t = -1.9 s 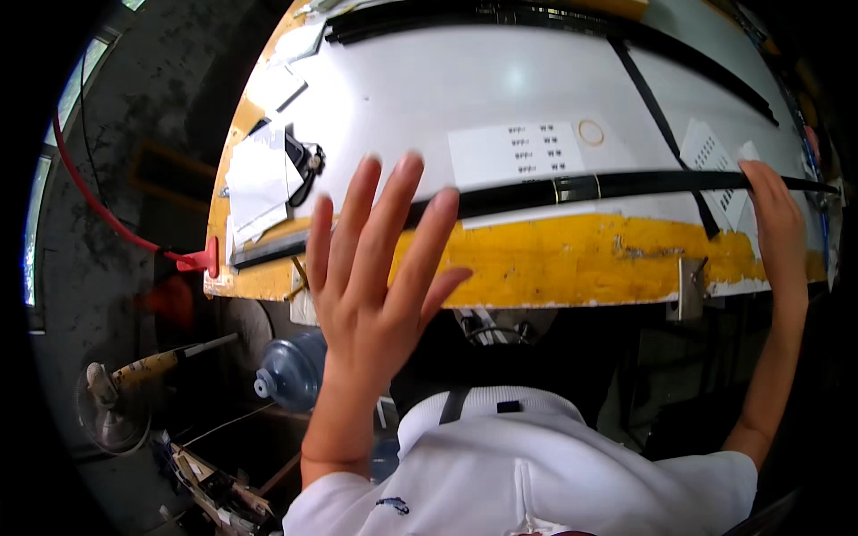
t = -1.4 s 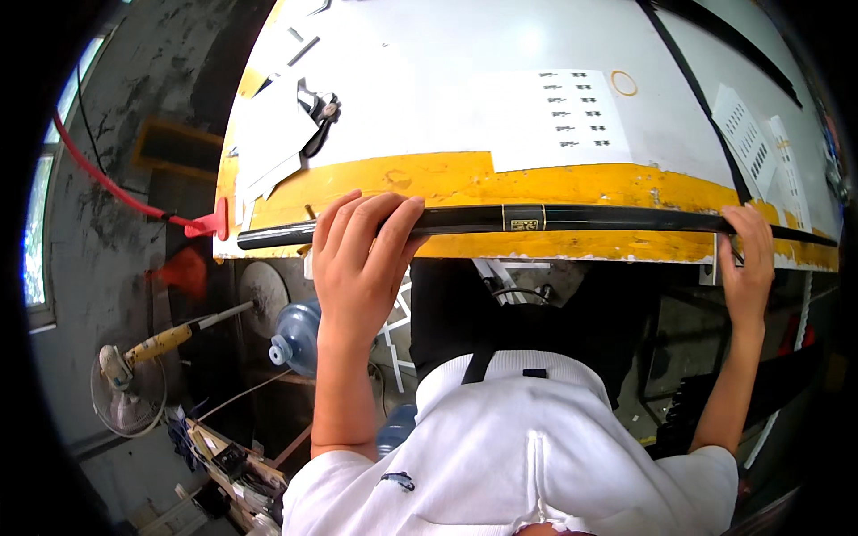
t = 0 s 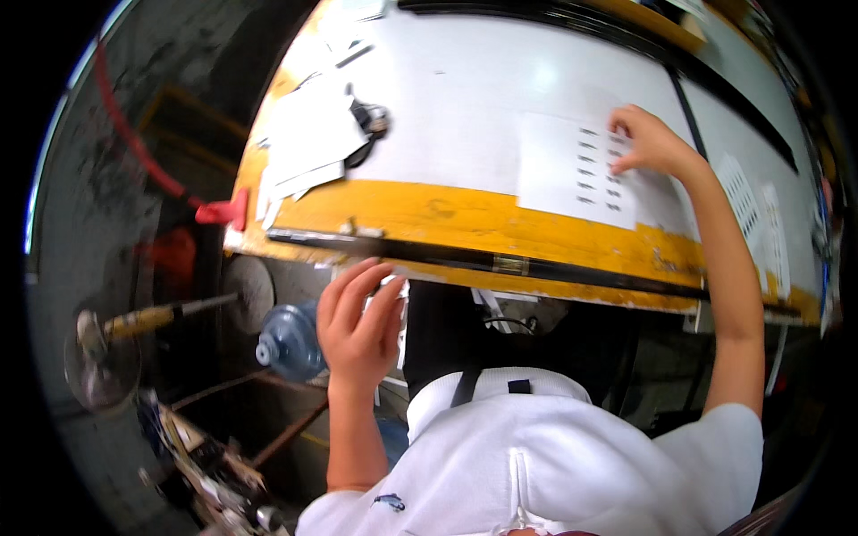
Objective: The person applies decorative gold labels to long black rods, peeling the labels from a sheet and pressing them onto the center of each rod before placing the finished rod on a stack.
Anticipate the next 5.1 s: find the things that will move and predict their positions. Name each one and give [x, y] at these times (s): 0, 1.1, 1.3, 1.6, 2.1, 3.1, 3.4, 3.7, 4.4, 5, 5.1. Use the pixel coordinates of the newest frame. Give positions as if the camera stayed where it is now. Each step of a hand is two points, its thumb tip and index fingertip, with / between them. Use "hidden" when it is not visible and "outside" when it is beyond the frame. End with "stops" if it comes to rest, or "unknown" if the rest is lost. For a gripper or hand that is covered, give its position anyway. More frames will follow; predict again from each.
white label sheet with two columns of lettering: [576, 170] [386, 114] [344, 115] [316, 120] [303, 130] stops
white label sheet with gold square emblems: [737, 204] [737, 204] [737, 204] [737, 204] [737, 204] [741, 213] [741, 210] [725, 197] [627, 186] [608, 188] [596, 171]
gold label on clear film: hidden hidden hidden hidden hidden [753, 224] [744, 228] [731, 234] [652, 268] [615, 271] [606, 247]
gold label on clear film: hidden hidden hidden hidden hidden hidden hidden hidden [655, 247] [622, 253] [614, 229]
left hand: [402, 298]/[403, 280] [353, 245]/[321, 210] [310, 268]/[288, 243] [290, 288]/[277, 272] [298, 282]/[296, 279] [524, 262]/[522, 266] [522, 270]/[522, 272] [580, 246]/[553, 177] [551, 224]/[515, 143] [513, 214]/[482, 145] [513, 204]/[476, 132]
right hand: [618, 173]/[620, 139] [435, 80]/[449, 74] [383, 93]/[392, 91] [348, 105]/[363, 107] [468, 133]/[460, 127] [733, 246]/[740, 224] [749, 239]/[749, 230] [746, 246]/[746, 229] [715, 206]/[743, 148] [682, 176]/[672, 151] [672, 160]/[661, 136]

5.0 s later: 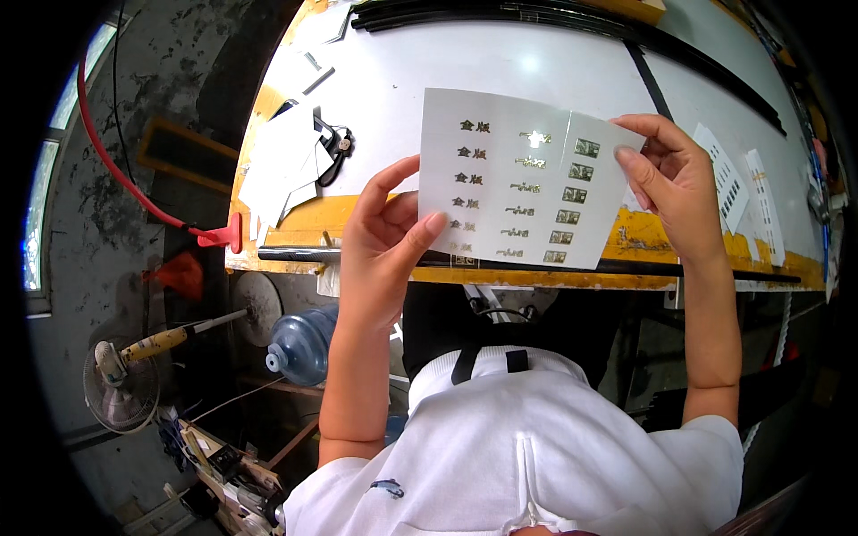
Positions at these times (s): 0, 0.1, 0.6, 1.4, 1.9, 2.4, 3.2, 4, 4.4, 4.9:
white label sheet with gold square emblems: [523, 180] [520, 164] [522, 160] [523, 159] [522, 150] [534, 128] [506, 145] [529, 151] stops
gold label on clear film: [555, 256] [553, 233] [557, 194] [557, 195] [537, 185] [511, 163] [464, 127] [499, 118] stops
gold label on clear film: [560, 237] [559, 214] [554, 179] [553, 181] [539, 171] [515, 158] [473, 137] [505, 129] stops
left hand: [447, 216]/[419, 157] [451, 206]/[412, 146] [520, 188]/[532, 144] unknown
right hand: [620, 152]/[609, 128] [611, 137]/[598, 115] [566, 122]/[558, 106] [563, 129]/[565, 117] [558, 140]/[558, 111] [553, 118]/[529, 92] [574, 148]/[576, 125] [519, 129]/[515, 118] [516, 125]/[514, 111] [516, 121]/[513, 105]

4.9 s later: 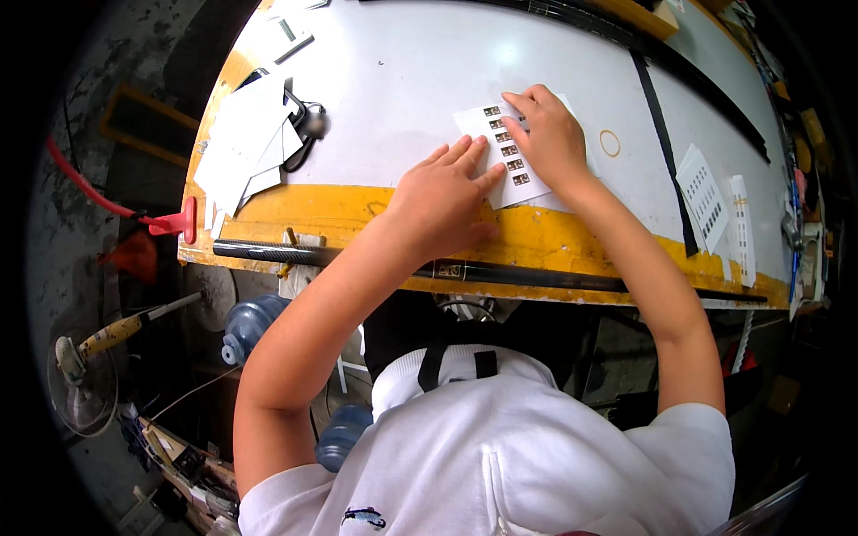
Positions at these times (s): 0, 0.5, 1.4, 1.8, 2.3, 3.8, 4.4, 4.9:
gold label on clear film: [492, 111] [492, 111] [512, 114] [557, 285] [488, 340] [453, 272] stops
right hand: [509, 117]/[509, 100] [514, 108]/[515, 103] [530, 105]/[523, 111] [584, 277]/[577, 283] [510, 337]/[522, 329] [476, 276]/[483, 259] [474, 281]/[475, 259] [474, 281]/[472, 261]

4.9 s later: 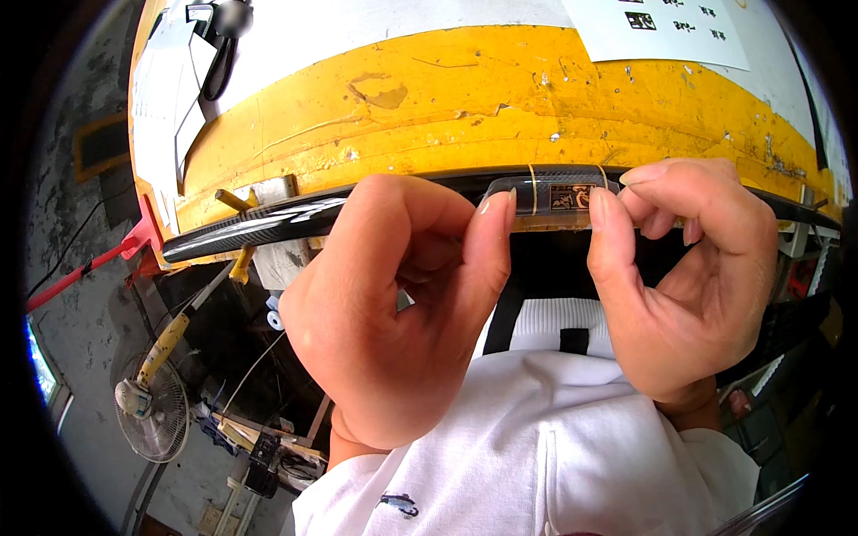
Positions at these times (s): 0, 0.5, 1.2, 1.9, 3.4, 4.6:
long black rod with gold band: [570, 184] [570, 184] [570, 184] [771, 345] [750, 365] hidden
gold label on clear film: [570, 197] [571, 196] [554, 183] [759, 336] hidden hidden
left hand: [489, 202]/[464, 236] [489, 202]/[459, 229] [491, 193]/[454, 221] [645, 391]/[675, 348] [681, 336]/[703, 324] [565, 294]/[581, 289]
right hand: [602, 204]/[626, 177] [621, 243]/[600, 203] [600, 246]/[587, 154] [743, 382]/[769, 317] [741, 353]/[745, 362] unknown

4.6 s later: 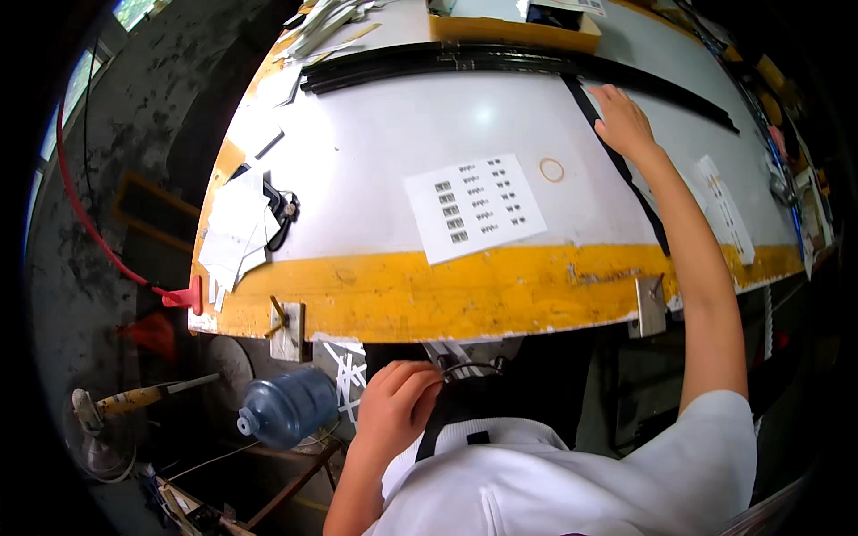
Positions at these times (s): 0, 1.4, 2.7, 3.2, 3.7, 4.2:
long black rod with gold band: hidden [516, 201] [432, 312] [423, 316] stops
left hand: [433, 385]/[437, 377] [416, 324]/[384, 285] [369, 324]/[364, 297] [380, 326]/[374, 287] [443, 277]/[454, 235] [444, 285]/[456, 235]
right hand: [607, 117]/[594, 90] [687, 166]/[678, 145] [609, 303]/[602, 286] [595, 278]/[587, 261] [468, 194]/[465, 172] [466, 190]/[466, 183]

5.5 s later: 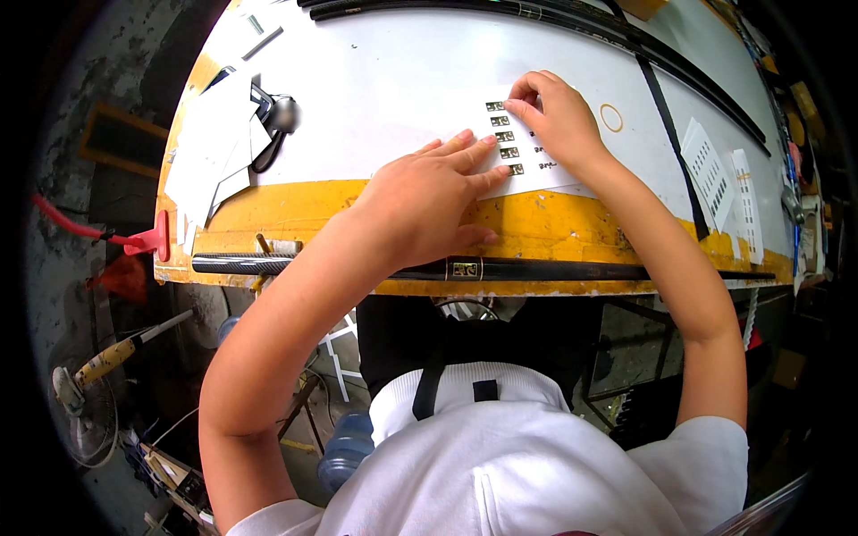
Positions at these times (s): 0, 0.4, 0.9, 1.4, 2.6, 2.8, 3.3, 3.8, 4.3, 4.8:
gold label on clear film: [496, 106] [494, 106] [493, 96] [601, 268] [525, 372] [504, 344] [464, 273] stops
right hand: [509, 105]/[516, 101] [508, 98]/[516, 95] [499, 79]/[491, 88] [626, 208]/[622, 225] [541, 356]/[553, 350] [531, 338]/[543, 333] [503, 282]/[509, 279] stops

